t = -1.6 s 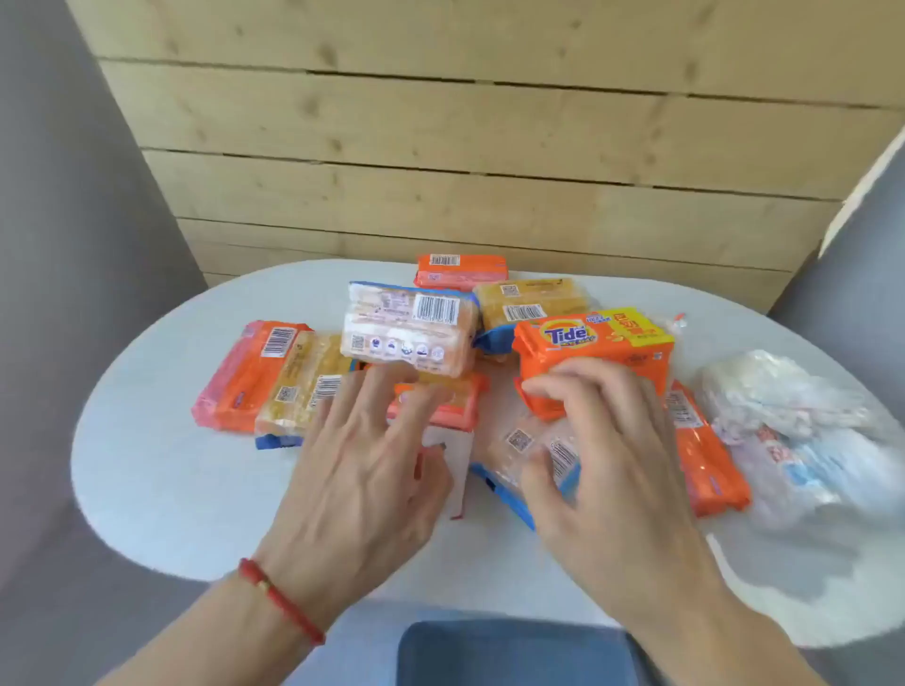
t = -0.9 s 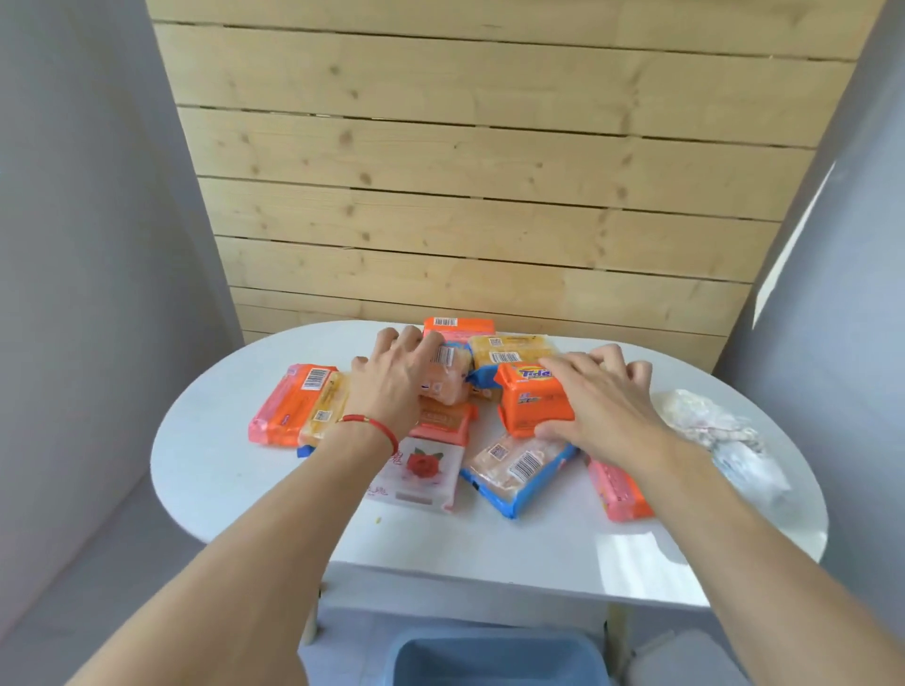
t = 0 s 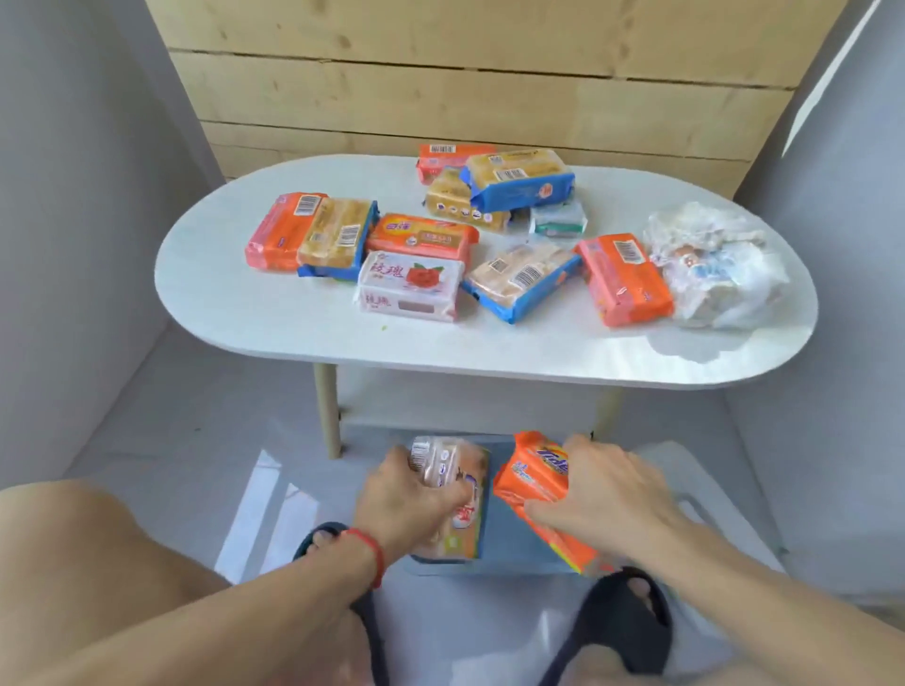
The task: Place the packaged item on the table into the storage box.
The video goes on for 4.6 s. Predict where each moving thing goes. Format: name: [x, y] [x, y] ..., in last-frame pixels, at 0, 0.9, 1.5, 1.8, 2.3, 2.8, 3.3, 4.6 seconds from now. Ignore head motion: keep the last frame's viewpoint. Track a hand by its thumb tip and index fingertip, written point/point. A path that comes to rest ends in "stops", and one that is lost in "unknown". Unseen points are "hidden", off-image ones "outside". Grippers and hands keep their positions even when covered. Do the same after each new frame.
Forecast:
orange Tide soap pack: [549, 495] [481, 560] [455, 563] [462, 546] [454, 570] stops
beige soap in clear wrapper: [450, 495] [423, 563] [411, 561] [409, 570] stops
beige soap in blue-edged wrapper: [522, 276] [522, 276] [522, 276] [522, 276] [522, 276] [522, 276] [529, 319] [359, 528]
orange-pink soap pack with barcode: [624, 279] [624, 279] [624, 279] [624, 279] [624, 279] [608, 265] [609, 343] [423, 514]
left hand: [468, 484]/[431, 476] [409, 523]/[410, 502] [378, 544]/[359, 516] [377, 548]/[356, 520] [405, 510]/[391, 496] [477, 310]/[489, 285] [526, 365]/[504, 307] [357, 545]/[348, 527]
right hand: [523, 507]/[566, 471] [473, 561]/[481, 550] [464, 565]/[465, 544] [410, 584]/[411, 531] [454, 494]/[444, 494] [595, 312]/[606, 261] [588, 375]/[618, 322] [451, 517]/[465, 506]

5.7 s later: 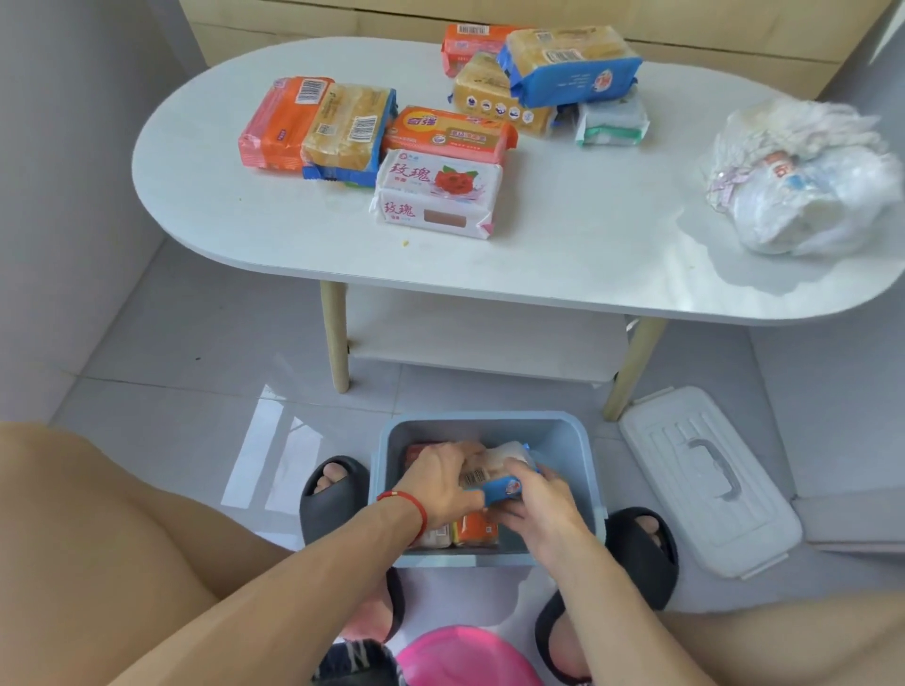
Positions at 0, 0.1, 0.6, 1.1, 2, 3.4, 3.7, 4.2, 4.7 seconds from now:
beige soap in blue-edged wrapper: [495, 474] [503, 477] [524, 463] [519, 449] stops
white rose soap pack: [437, 194] [437, 194] [437, 194] [437, 194] [433, 190] [514, 500] stops
orange soap pack with yellow logo: [450, 134] [450, 134] [450, 134] [450, 134] [450, 134] [450, 134] [450, 134] [436, 154] [548, 439]
left hand: [482, 496]/[483, 455] [466, 476]/[463, 447] [417, 471]/[424, 457] [412, 473]/[424, 458] [400, 233]/[404, 177] [403, 468]/[403, 443] [425, 327]/[434, 313] [395, 251]/[402, 220] [442, 406]/[460, 382]
right hand: [503, 467]/[506, 468] [521, 469]/[533, 469] [541, 457]/[552, 475] [494, 458]/[499, 452] [437, 210]/[447, 160] [518, 505]/[519, 499] [474, 309]/[458, 312] [435, 168]/[447, 132] [528, 442]/[534, 388]

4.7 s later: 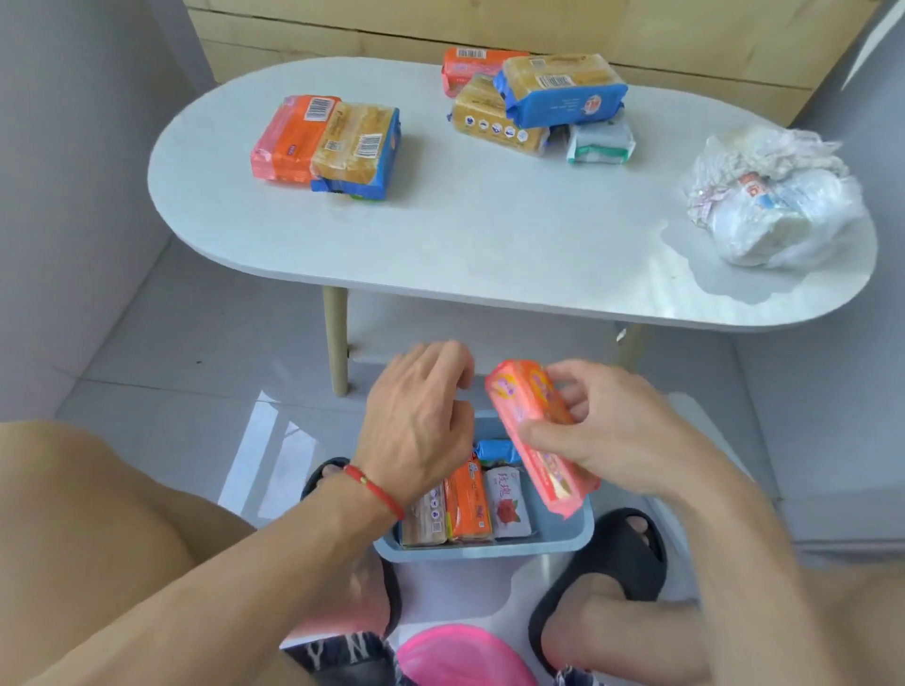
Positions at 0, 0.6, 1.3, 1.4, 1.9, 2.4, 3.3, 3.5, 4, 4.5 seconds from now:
orange soap pack with yellow logo: [540, 436] [506, 500] stops
orange-pink soap pack with barcode: [294, 139] [294, 139] [294, 139] [294, 139] [284, 150] [272, 162] [541, 410] [581, 455] [545, 478] [545, 483]
left hand: [441, 406]/[458, 383] [414, 471]/[409, 441] [393, 453]/[398, 418] [427, 449]/[420, 433] [345, 148]/[352, 114] [297, 153]/[271, 172] [568, 448]/[530, 356] [490, 455]/[487, 417] [425, 483]/[426, 453] [410, 475]/[423, 437]
right hand: [521, 438]/[527, 390] [494, 496]/[520, 484] [496, 513]/[484, 493] [487, 483]/[470, 468] [494, 189]/[475, 172] [484, 220]/[478, 201] [521, 398]/[526, 402] [570, 438]/[583, 448] [540, 504]/[547, 470] [516, 512]/[533, 495]

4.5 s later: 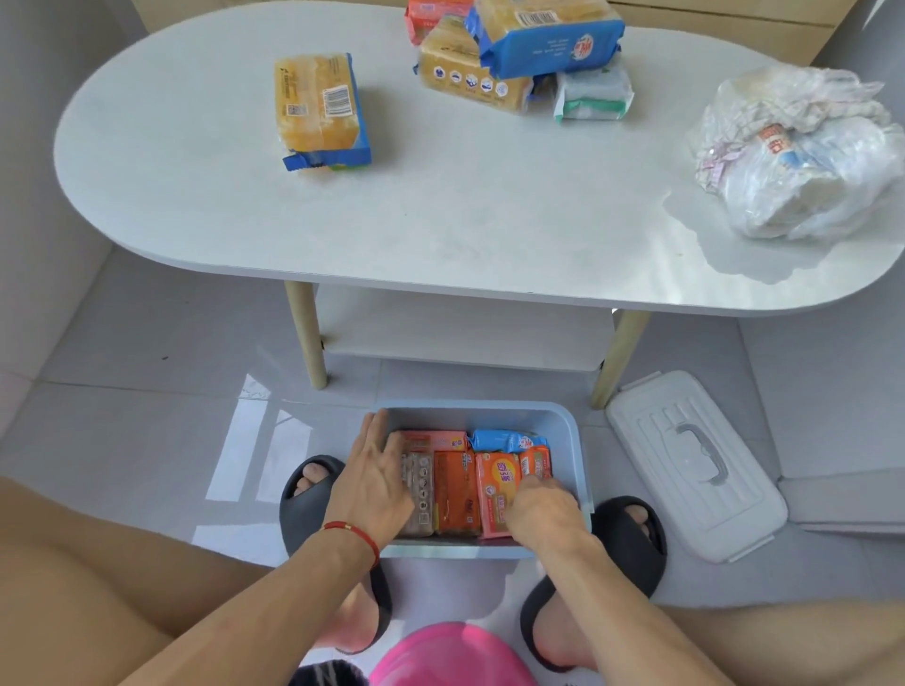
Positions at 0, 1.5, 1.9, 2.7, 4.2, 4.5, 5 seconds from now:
yellow soap in blue-edged wrapper: [321, 110] [321, 110] [338, 90] [403, 430] [402, 496] [401, 497] [395, 471]
yellow soap in blue-edged wrapper: [546, 33] [527, 38] [463, 37] [513, 258] [455, 491] [456, 500] [458, 485]
left hand: [391, 478]/[405, 435] [413, 111]/[410, 67] [359, 121]/[322, 55] [419, 413]/[397, 351] [388, 480]/[347, 428] [376, 471]/[347, 432] [405, 166]/[421, 134]
right hand: [508, 508]/[525, 488] [515, 90]/outside [458, 91]/[495, 27] [477, 212]/[466, 263] [450, 528]/[423, 443] [438, 491]/[430, 441] [483, 160]/[471, 144]

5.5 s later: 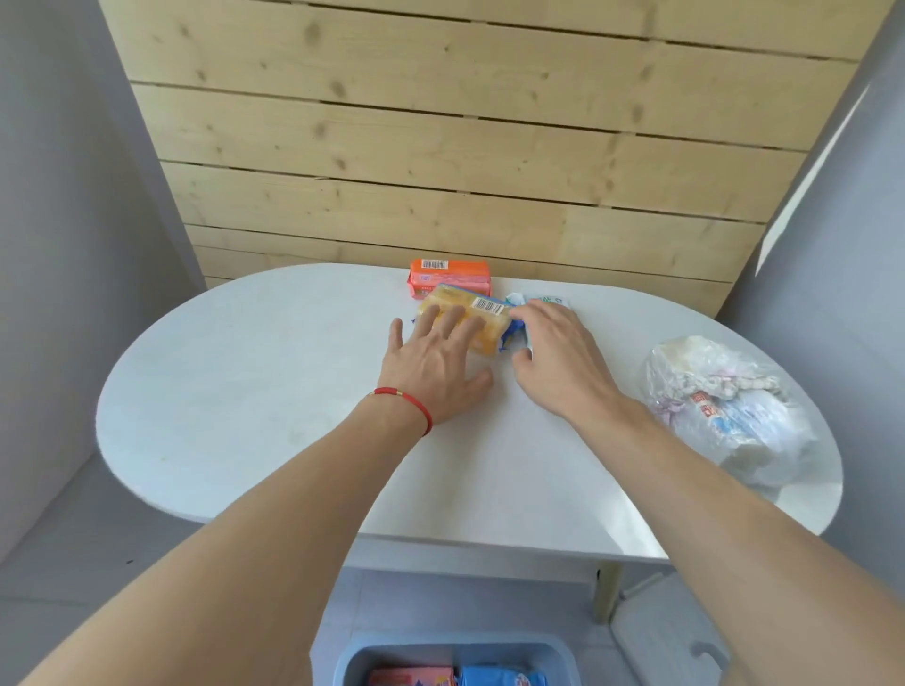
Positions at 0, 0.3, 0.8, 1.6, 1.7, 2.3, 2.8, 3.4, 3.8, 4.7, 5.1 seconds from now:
yellow soap in blue-edged wrapper: [464, 317] [426, 343] [412, 365] outside outside outside stops
orange-pink soap pack with barcode: [450, 277] [444, 280] [440, 318] [501, 668] outside outside outside outside outside stops
white and green soap pack: [544, 307] [544, 307] [544, 307] [544, 307] [544, 307] [544, 307] [544, 307] [544, 307] [544, 307] [539, 317] [481, 445]
left hand: [488, 365]/[477, 327] [451, 347]/[408, 339] [437, 396]/[399, 352] outside/[449, 672] outside outside/[406, 680] outside/[390, 684] outside/[339, 674] outside/[363, 657] [443, 423]/[447, 382] [456, 465]/[457, 395]
right hand: [530, 350]/[513, 324] [469, 287]/[463, 260] [441, 336]/[452, 306] outside/[502, 556] outside/[523, 625] outside/[449, 682] outside/[450, 685] outside outside/[418, 685] [524, 330]/[572, 322] [470, 497]/[508, 430]

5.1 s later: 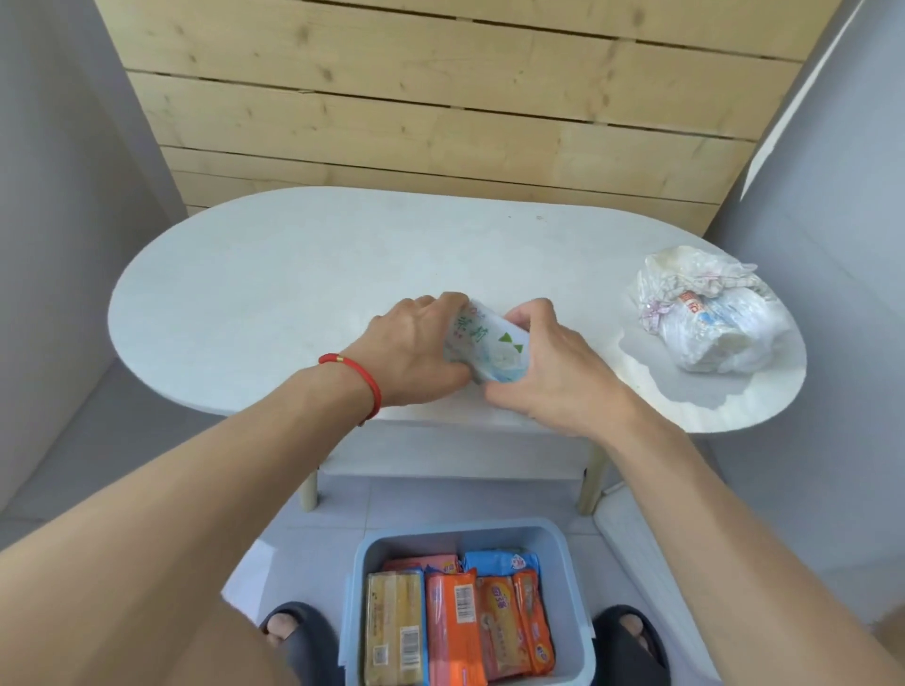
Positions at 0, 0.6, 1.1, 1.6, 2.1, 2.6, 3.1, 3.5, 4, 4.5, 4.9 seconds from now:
white and green soap pack: [489, 342] [471, 582] [437, 556] [426, 553] stops
white plastic bag bundle: [711, 310] [711, 310] [711, 310] [711, 310] [711, 310] [692, 313] [679, 363] [566, 522] [510, 592] stops
left hand: [466, 363]/[463, 303] [451, 588]/[452, 535] [403, 582]/[423, 551] [386, 607]/[388, 589] [472, 534]/[473, 532] [484, 376]/[503, 348] [498, 402]/[516, 376] [472, 505]/[484, 517] [388, 598]/[385, 548] [375, 567]/[362, 576] [437, 537]/[416, 508]
right hand: [480, 389]/[512, 331] [475, 590]/[465, 542] [478, 592]/[451, 537] [440, 619]/[423, 578] [494, 512]/[489, 521] [652, 278]/[712, 259] [641, 360]/[700, 321] [550, 561]/[608, 469] [482, 583]/[548, 530] [557, 605]/[576, 548] [660, 558]/[654, 568]

